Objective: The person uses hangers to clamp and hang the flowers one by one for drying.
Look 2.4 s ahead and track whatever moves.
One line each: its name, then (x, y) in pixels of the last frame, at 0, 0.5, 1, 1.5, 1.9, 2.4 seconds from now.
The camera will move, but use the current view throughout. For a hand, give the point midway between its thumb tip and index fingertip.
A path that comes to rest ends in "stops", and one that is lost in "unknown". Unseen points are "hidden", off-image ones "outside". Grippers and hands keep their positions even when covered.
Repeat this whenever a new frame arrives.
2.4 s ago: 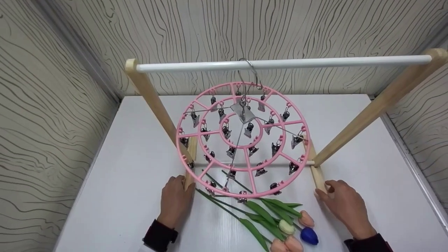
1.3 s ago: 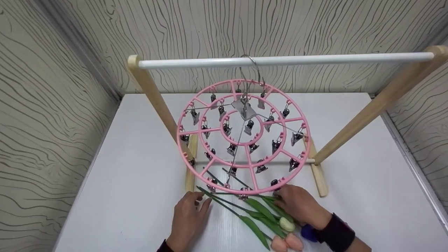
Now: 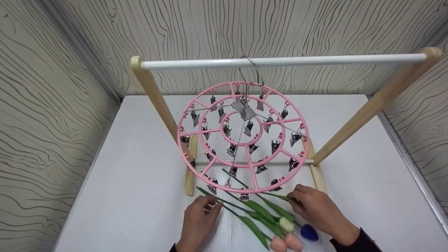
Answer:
pink tulip: (277, 197) (261, 208) (252, 211) (247, 216) (243, 215) (239, 214)
left hand: (226, 208) (239, 214) (236, 215) (233, 215) (229, 212) (229, 210)
right hand: (294, 207) (279, 218) (267, 220) (260, 222) (256, 207) (245, 204)

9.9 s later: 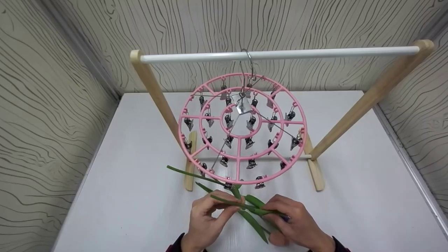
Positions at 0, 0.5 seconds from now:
blue tulip: (257, 210) (244, 211)
left hand: (242, 208) (231, 206)

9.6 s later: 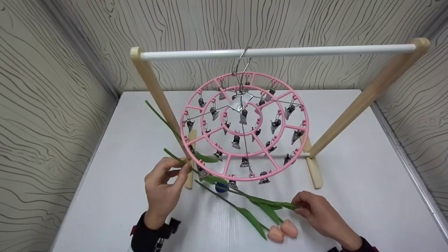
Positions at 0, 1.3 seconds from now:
white tulip: (267, 202) (254, 204)
left hand: (194, 170) (222, 196)
right hand: (298, 214) (271, 213)

